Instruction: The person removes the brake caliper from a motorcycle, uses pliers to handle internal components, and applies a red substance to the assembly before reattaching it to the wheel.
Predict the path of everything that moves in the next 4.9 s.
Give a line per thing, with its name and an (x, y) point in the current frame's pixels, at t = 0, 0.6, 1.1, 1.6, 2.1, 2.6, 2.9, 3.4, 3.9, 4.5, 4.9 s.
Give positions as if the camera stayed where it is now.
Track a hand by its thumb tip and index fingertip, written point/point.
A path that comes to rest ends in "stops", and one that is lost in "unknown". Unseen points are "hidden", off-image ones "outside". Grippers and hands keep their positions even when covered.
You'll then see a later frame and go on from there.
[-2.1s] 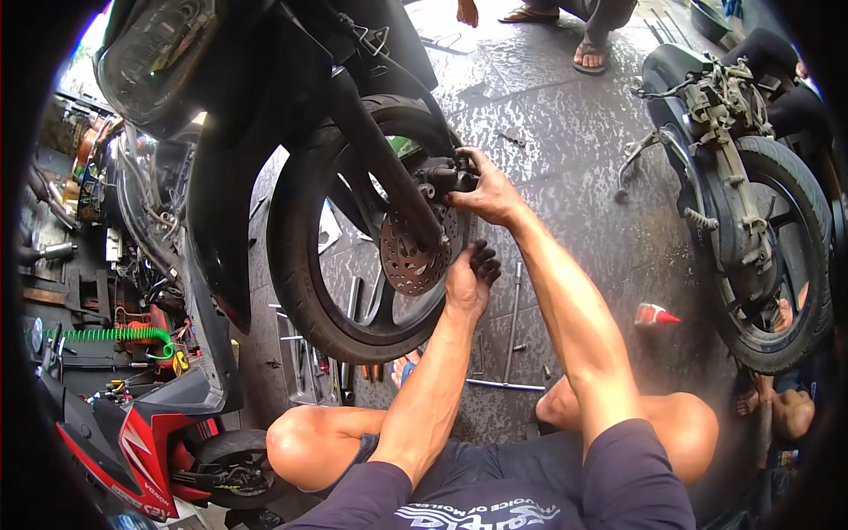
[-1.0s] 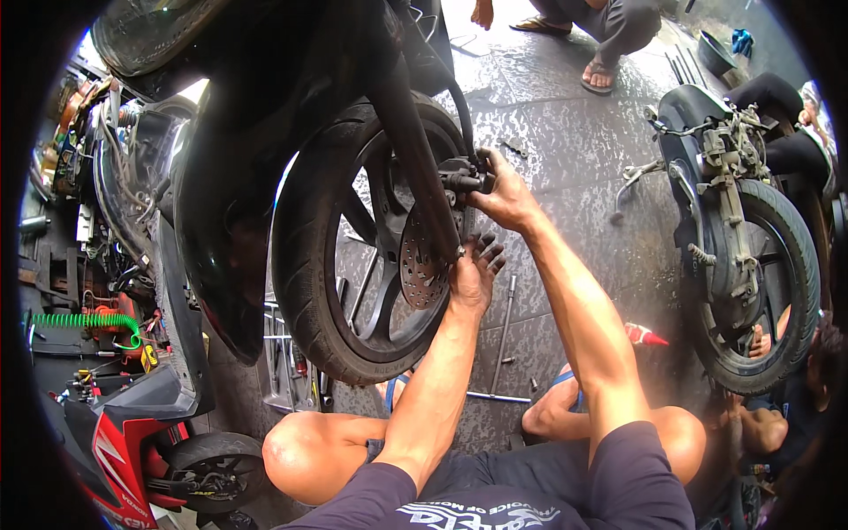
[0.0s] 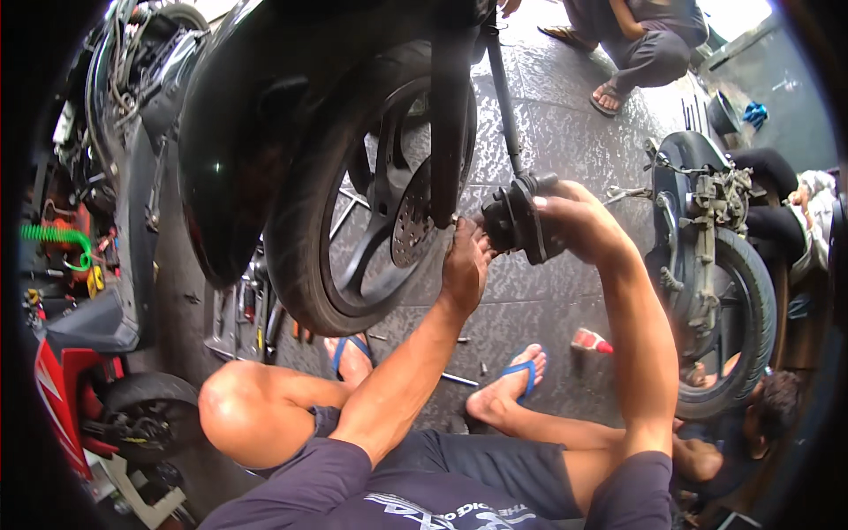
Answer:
black brake caliper: (522, 219) (559, 212) (615, 213) (611, 210) (601, 226) (599, 225) (594, 230) (582, 229) (561, 225) (590, 225) (592, 229)
long dark brake pad: hidden hidden (591, 176) (600, 189) (625, 164) (632, 173) (632, 178) (684, 198) (560, 248) (445, 289) (445, 289)
short dark brake pad: hidden hidden hidden hidden hidden hidden hidden (580, 227) (560, 226) (587, 227) (591, 238)
left hand: (463, 217)/(493, 205) (483, 175)/(522, 139) (553, 193)/(579, 147) (555, 191)/(577, 149) (575, 209)/(585, 161) (578, 228)/(584, 173) (572, 235)/(581, 185) (564, 235)/(576, 195) (543, 252)/(556, 178) (553, 223)/(566, 164) (553, 227)/(563, 166)
right hand: (537, 196)/(517, 201) (611, 182)/(576, 198) (589, 294)/(606, 284) (631, 285)/(633, 286) (713, 243)/(709, 248) (721, 253)/(712, 247) (700, 223)/(684, 220) (736, 233)/(722, 227) (589, 282)/(590, 278) (579, 283)/(586, 272) (585, 293)/(590, 294)

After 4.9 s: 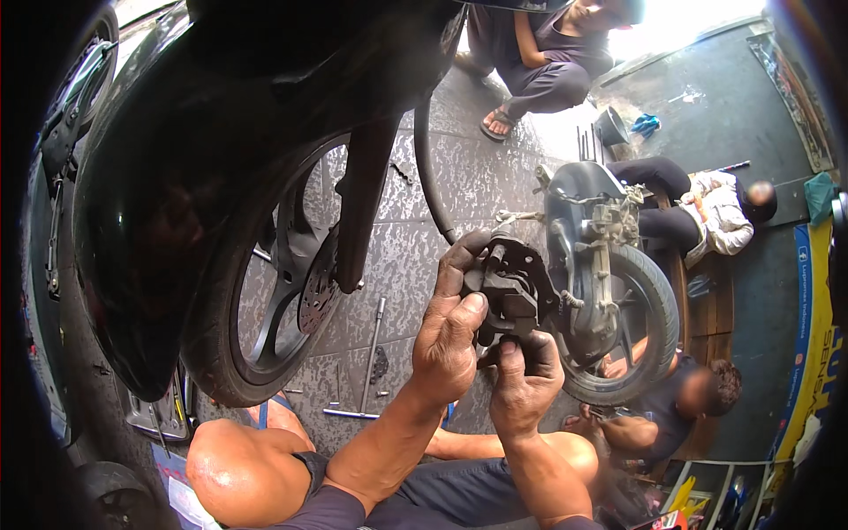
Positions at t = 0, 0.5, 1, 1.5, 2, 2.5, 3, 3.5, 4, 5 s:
black brake caliper: (510, 289) (469, 275) (461, 276) (473, 280) (475, 277) (480, 279) (484, 285) (479, 286) (480, 290) (397, 205)
short dark brake pad: (510, 297) (564, 310) (498, 323) hidden hidden hidden hidden hidden hidden hidden
small metal clip: hidden hidden hidden hidden hidden (515, 304) (506, 310) (510, 315) (519, 306) (502, 318)
left hand: (480, 298)/(484, 235) (435, 254)/(447, 223) (409, 248)/(432, 221) (443, 264)/(455, 232) (455, 266)/(464, 232) (456, 272)/(466, 238) (498, 318)/(477, 244) (471, 302)/(474, 241) (458, 308)/(470, 242) (434, 273)/(434, 257)
right hand: (506, 342)/(509, 340) (561, 335)/(561, 331) (485, 316)/(487, 315) (485, 293)/(495, 271) (500, 295)/(505, 282) (511, 332)/(534, 324) (502, 333)/(522, 333) (500, 335)/(538, 299) (525, 316)/(530, 302) (509, 331)/(513, 319)

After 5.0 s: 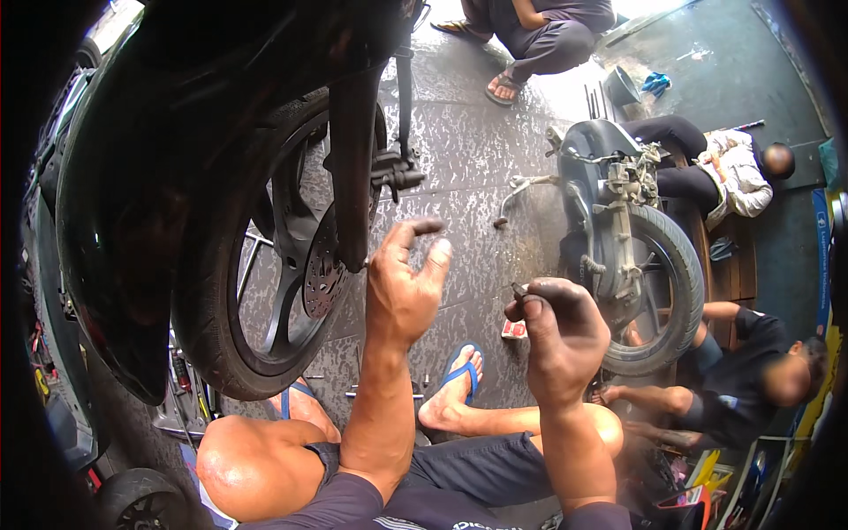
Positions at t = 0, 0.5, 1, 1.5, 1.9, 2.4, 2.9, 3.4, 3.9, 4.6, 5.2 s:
small metal clip: (517, 289) (514, 318) (514, 318) (515, 309) (515, 311) (516, 306) (523, 313) hidden hidden (176, 475) (196, 479)
orange-handled pliers: hidden hidden hidden hidden hidden hidden (210, 403) (210, 403) (233, 372) outside outside
left hand: (443, 245)/(442, 228) (506, 315)/(513, 294) (499, 310)/(513, 300) (493, 294)/(513, 290) (492, 298)/(507, 291) (502, 302)/(513, 288) (497, 341)/(505, 330) unknown
right hand: (525, 303)/(529, 290) (508, 326)/(523, 324) (509, 328)/(531, 315) (517, 324)/(535, 304) (516, 324)/(532, 303) (525, 316)/(528, 298) (536, 325)/(528, 316) (314, 402)/(318, 384) (249, 367)/(262, 353) (282, 492)/(256, 470) (297, 484)/(283, 476)

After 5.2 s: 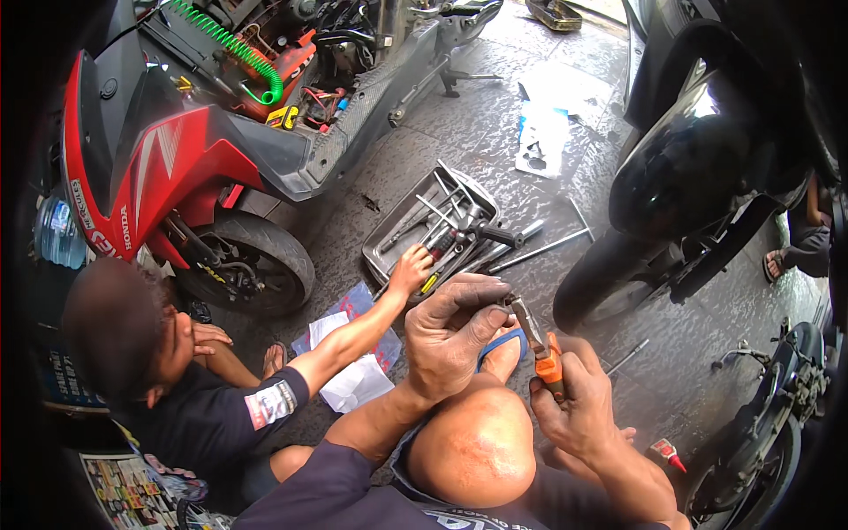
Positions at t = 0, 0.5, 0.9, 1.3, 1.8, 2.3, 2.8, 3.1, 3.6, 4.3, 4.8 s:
small metal clip: (509, 301) (528, 324) (529, 330) (541, 327) hidden hidden hidden hidden hidden (573, 366) (572, 367)
orange-handled pliers: (542, 351) (564, 357) (566, 358) (597, 364) (594, 392) (593, 382) (590, 381) (588, 380) (584, 379) (610, 385) (612, 381)
left hand: (501, 316)/(503, 292) (511, 322)/(524, 315) (516, 329)/(528, 320) (531, 319)/(544, 315) (542, 360)/(537, 368) (540, 363)/(536, 373) (541, 360)/(538, 370) (540, 358)/(537, 367) (546, 356)/(546, 362) (563, 367)/(572, 362) (565, 368)/(575, 362)
right hand: (542, 385)/(549, 369) (555, 386)/(574, 368) (560, 389)/(578, 369) (582, 402)/(595, 390) (586, 410)/(590, 412) (587, 409)/(590, 407) (581, 398)/(586, 392) (575, 390)/(581, 387) (590, 407)/(601, 393) (597, 412)/(613, 396) (595, 415)/(612, 399)

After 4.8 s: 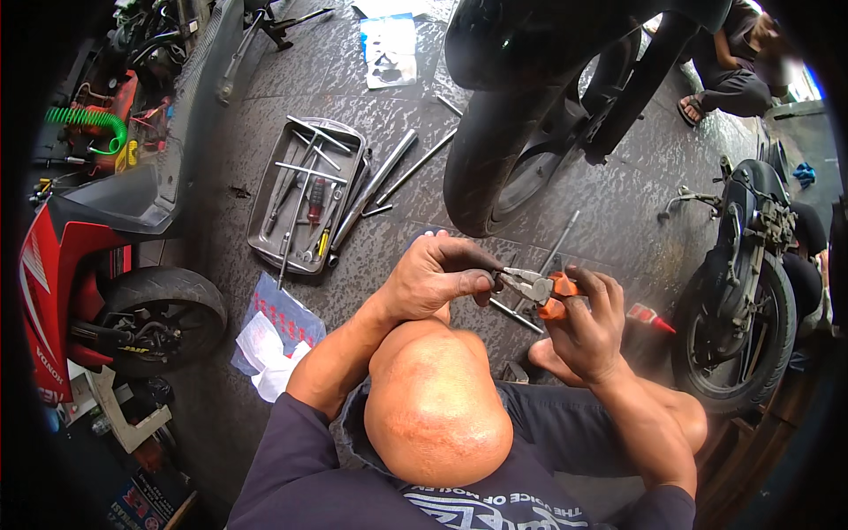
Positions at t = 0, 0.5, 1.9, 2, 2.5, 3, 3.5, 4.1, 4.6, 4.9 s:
small metal clip: (500, 276) hidden hidden hidden (489, 268) (480, 243) (491, 248) (519, 251) (515, 254) (513, 260)
orange-handled pliers: (547, 291) (535, 308) (529, 283) (537, 279) (519, 303) (524, 301) (549, 280) (551, 274) (542, 272) (541, 275)
left hand: (489, 282)/(498, 270) (489, 280)/(486, 291) (486, 275)/(486, 282) (485, 272)/(486, 277) (486, 273)/(498, 259) (468, 239)/(499, 235) (484, 246)/(509, 244) (507, 249)/(535, 244) (511, 254)/(538, 240) (511, 262)/(537, 244)
right hand: (551, 316)/(562, 294) (527, 320)/(539, 327) (530, 293)/(538, 305) (533, 291)/(542, 306) (518, 328)/(537, 336) (516, 313)/(515, 321) (540, 320)/(539, 293) (538, 303)/(545, 272) (538, 301)/(543, 262) (534, 299)/(541, 261)

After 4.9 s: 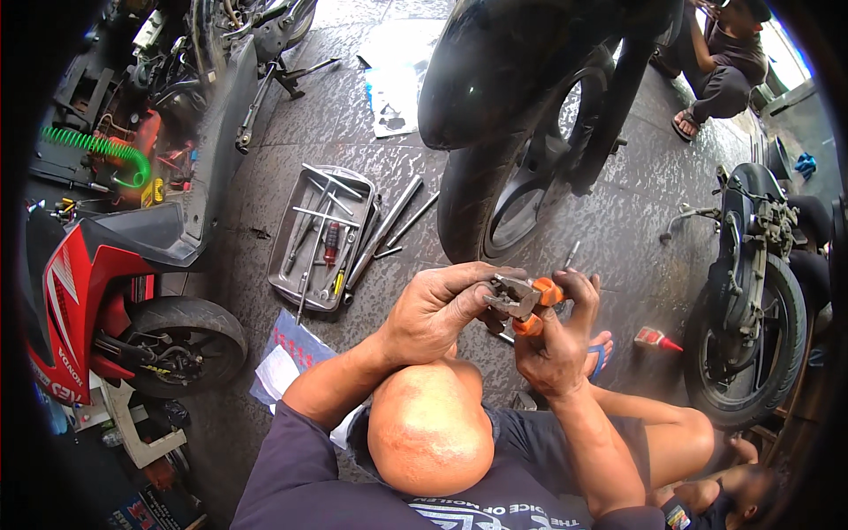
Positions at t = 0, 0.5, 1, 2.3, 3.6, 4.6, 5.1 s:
black brake caliper: (617, 142) (617, 142) (617, 142) (617, 142) (617, 142) (695, 213) (697, 205)
small metal clip: (500, 290) (493, 297) (492, 300) (516, 283) (590, 317) hidden hidden
orange-handled pliers: (531, 303) (528, 308) (528, 311) (524, 332) stops
left hand: (491, 290)/(518, 274) (485, 302)/(497, 291) (485, 304)/(495, 294) (505, 277)/(508, 281) (594, 304)/(591, 294) (631, 154)/(640, 155) (657, 179)/(656, 184)
right hand: (527, 326)/(528, 290) (522, 327)/(525, 293) (518, 326)/(522, 294) (523, 300)/(532, 276) (613, 205)/(614, 198) (694, 164)/(663, 189) (737, 179)/(697, 197)

